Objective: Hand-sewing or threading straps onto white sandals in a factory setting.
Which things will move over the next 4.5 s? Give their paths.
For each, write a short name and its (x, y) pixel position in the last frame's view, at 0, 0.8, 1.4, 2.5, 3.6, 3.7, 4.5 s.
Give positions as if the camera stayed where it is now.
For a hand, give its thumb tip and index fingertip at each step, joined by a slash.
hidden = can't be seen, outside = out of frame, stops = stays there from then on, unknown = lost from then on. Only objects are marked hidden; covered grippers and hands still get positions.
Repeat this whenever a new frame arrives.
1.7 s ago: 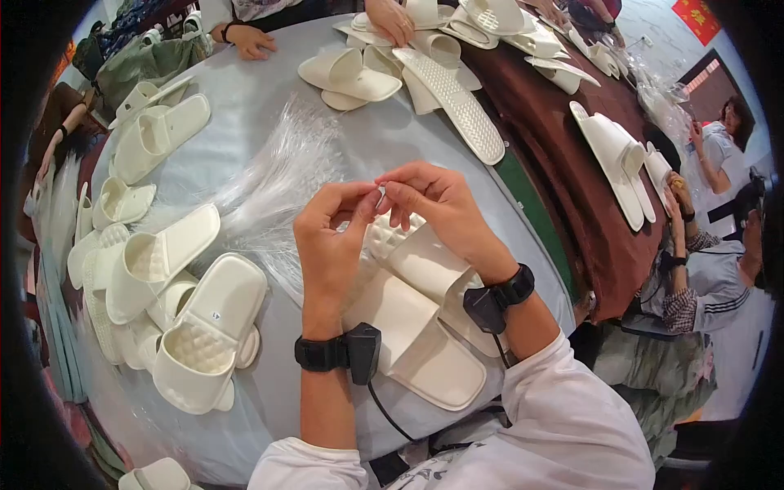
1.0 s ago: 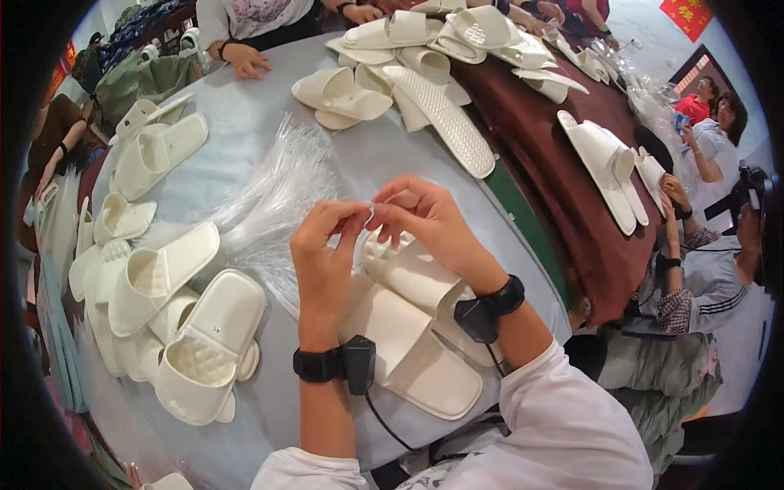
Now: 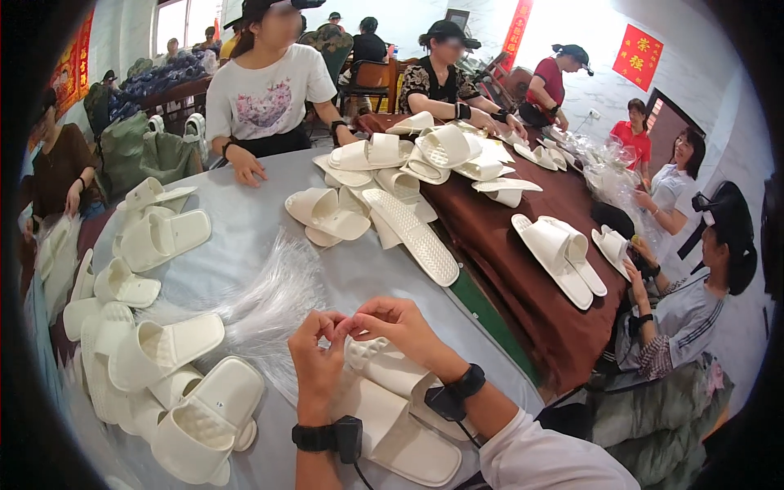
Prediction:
thin clear plastic tie: (347, 326) (356, 322) (352, 326) (373, 320) (371, 324) (372, 324) (364, 326)
left hand: (348, 322)/(330, 336) (352, 320)/(340, 325) (348, 324)/(326, 340) (371, 328)/(363, 323) (369, 331)/(366, 326) stops
right hand: (361, 318)/(353, 320) (361, 316)/(368, 301) (359, 322)/(367, 312) (374, 318)/(387, 304) (375, 325)/(380, 314) (375, 325)/(380, 314) (381, 337)/(382, 319)

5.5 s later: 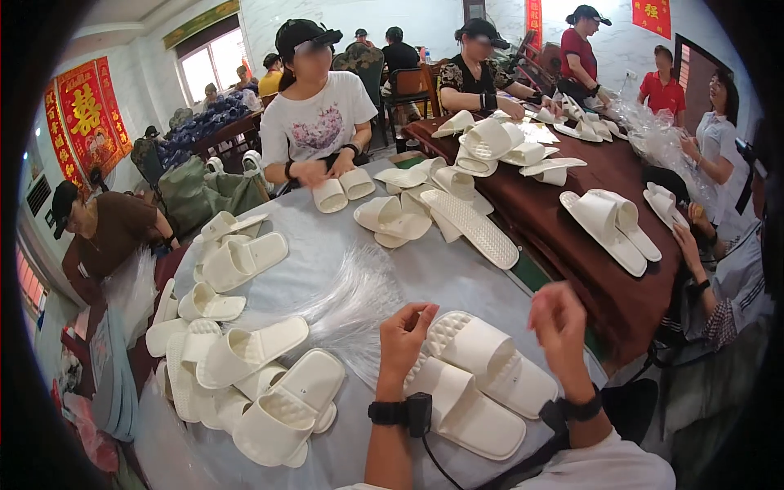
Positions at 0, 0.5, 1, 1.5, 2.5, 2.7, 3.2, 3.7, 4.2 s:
white slide sandal: (463, 408) (476, 383) (356, 303) (245, 389) (264, 417) stops
white slide sandal: (492, 361) (498, 325) (401, 211) (236, 307) (274, 365) stops
white slide sandal: (603, 230) (603, 230) (603, 230) (603, 230) (603, 230) (603, 230) (603, 230) (456, 354) (462, 340)
white slide sandal: (630, 224) (630, 224) (630, 224) (630, 224) (630, 224) (527, 258) (521, 261) (470, 292) (534, 308)
left hand: (432, 307)/(433, 310) (436, 298)/(439, 293) (426, 302)/(425, 302) (447, 307)/(446, 311) (430, 309)/(430, 305) (436, 310)/(435, 307) (436, 316)/(436, 313) (440, 316)/(438, 303) (466, 344)/(447, 303)
right hand: (524, 310)/(526, 304) (490, 358)/(493, 347) (413, 255)/(413, 239) (242, 348)/(240, 329) (531, 309)/(528, 299) (520, 300)/(525, 283) (511, 294)/(517, 277) (476, 330)/(481, 306) (504, 327)/(516, 313)

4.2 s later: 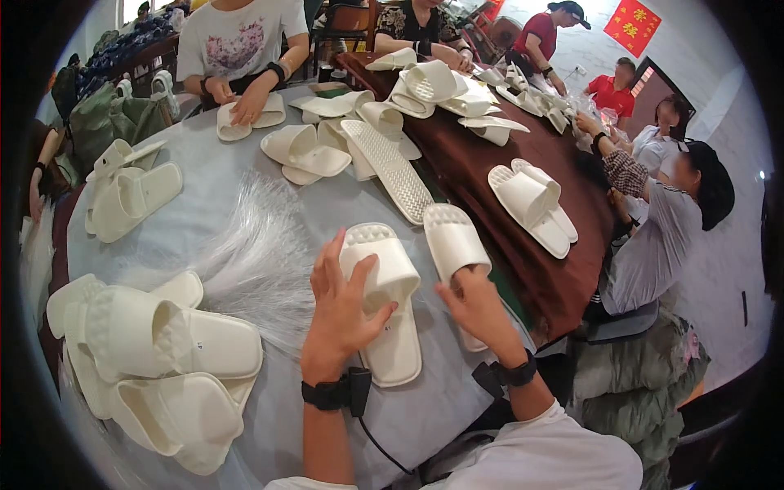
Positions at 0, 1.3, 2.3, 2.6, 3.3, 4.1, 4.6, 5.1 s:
white slide sandal: (383, 300) (373, 346) stops
white slide sandal: (463, 269) (424, 307) stops
thin clear plastic tie: hidden hidden hidden (290, 263) (291, 247) hidden hidden (527, 277)
left hand: (391, 306)/(369, 258) (295, 274)/(291, 267) (292, 273)/(288, 262) (288, 272)/(283, 260) (281, 266)/(279, 254) (277, 269)/(274, 262) (284, 260)/(281, 253) (409, 292)/(399, 242)
right hand: (431, 288)/(444, 273) (321, 252)/(329, 248) (298, 268)/(301, 260) (297, 269)/(301, 260) (298, 254)/(302, 244) (509, 146)/(497, 133) (617, 189)/(610, 173) (600, 251)/(589, 229)

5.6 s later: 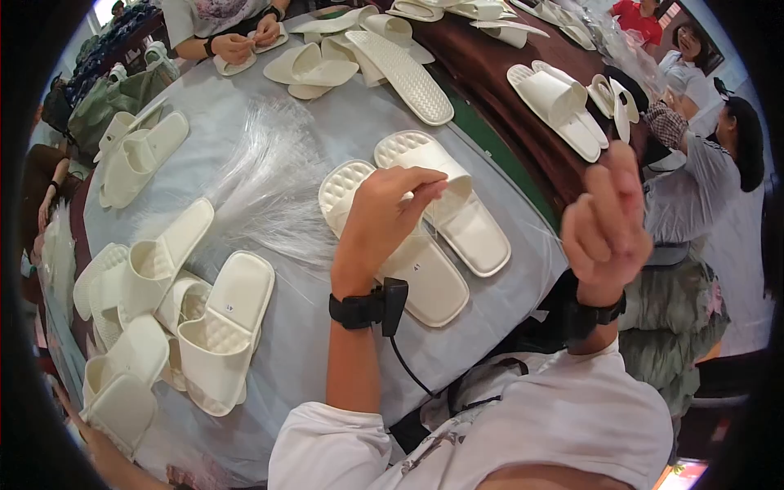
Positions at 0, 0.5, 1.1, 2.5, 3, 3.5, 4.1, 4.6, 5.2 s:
white slide sandal: (402, 251) (402, 251) (402, 251) (402, 251) (402, 251) (402, 251) (418, 274) (434, 244) (411, 231)
thin clear plastic tie: (514, 184) (465, 170) (474, 186) (448, 206) (435, 182) (435, 198) (518, 166) (479, 218) (432, 223)
left hand: (444, 198)/(447, 182) (435, 177)/(448, 159) (447, 183)/(456, 169) (397, 187)/(407, 160) (411, 187)/(408, 158) (427, 194)/(428, 182) (410, 264)/(402, 185) (408, 198)/(387, 160) (366, 204)/(369, 186)
right hand: (639, 205)/(634, 178) (490, 206)/(491, 194) (481, 208)/(486, 206) (445, 212)/(447, 211) (470, 218)/(463, 183) (442, 216)/(438, 180) (521, 166)/(511, 161) (493, 228)/(486, 218) (426, 231)/(426, 227)

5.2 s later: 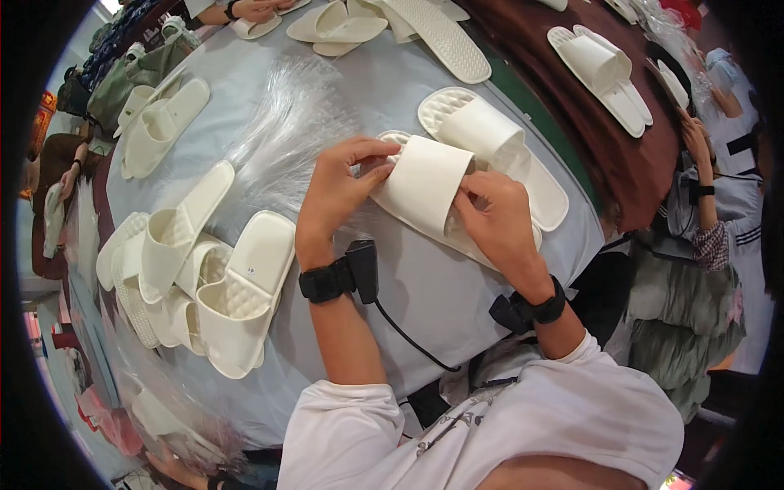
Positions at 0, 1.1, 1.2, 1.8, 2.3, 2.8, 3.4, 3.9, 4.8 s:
thin clear plastic tie: (463, 187) (461, 186) (463, 184) (453, 183) (386, 118) (401, 106) (407, 115) stops
left hand: (394, 165)/(398, 146) (385, 138)/(383, 147) (393, 142)/(389, 153) (382, 112)/(380, 119) (384, 108)/(385, 110) (384, 108)/(390, 108) (396, 111)/(393, 110) (399, 110)/(394, 109) (399, 106)/(401, 107)
right hand: (457, 195)/(456, 192) (451, 186)/(452, 184) (451, 186)/(452, 184) (465, 215)/(464, 200) (396, 113)/(386, 116) (416, 100)/(410, 104) (419, 119)/(421, 123) (424, 117)/(426, 121) (418, 124)/(417, 128)

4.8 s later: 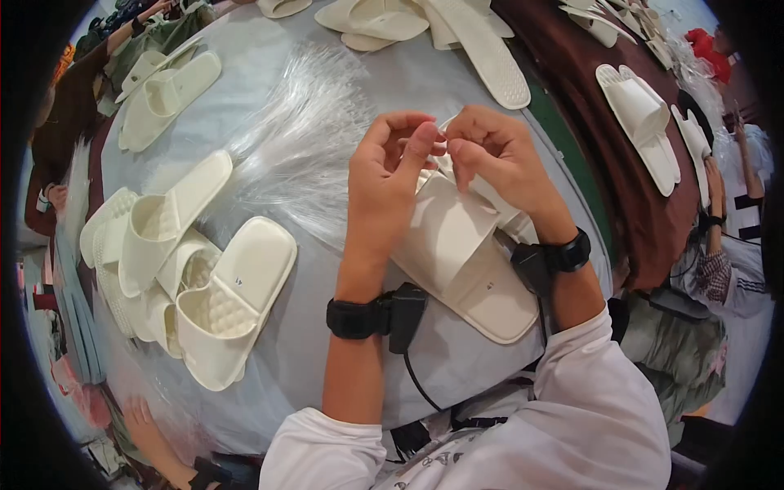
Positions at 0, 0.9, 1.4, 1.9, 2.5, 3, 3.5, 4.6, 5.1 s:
white slide sandal: (463, 255) (463, 255) (463, 255) (463, 255) (463, 255) (463, 255) (463, 255) (458, 248) (213, 314)
white slide sandal: (496, 202) (496, 202) (496, 202) (496, 202) (496, 202) (496, 202) (496, 202) (502, 154) (149, 182)
left hand: (432, 125)/(431, 125) (428, 132)/(428, 130) (426, 127)/(426, 125) (430, 135)/(429, 132) (415, 126)/(417, 122) (434, 138)/(433, 134) (433, 132)/(434, 133) (354, 103)/(374, 99) (365, 115)/(376, 113)
right hand: (448, 148)/(446, 152) (445, 135)/(433, 141) (438, 137)/(434, 119) (442, 139)/(467, 124) (438, 145)/(458, 123) (445, 145)/(480, 130) (453, 143)/(480, 130) (525, 197)/(519, 174) (198, 241)/(158, 223)

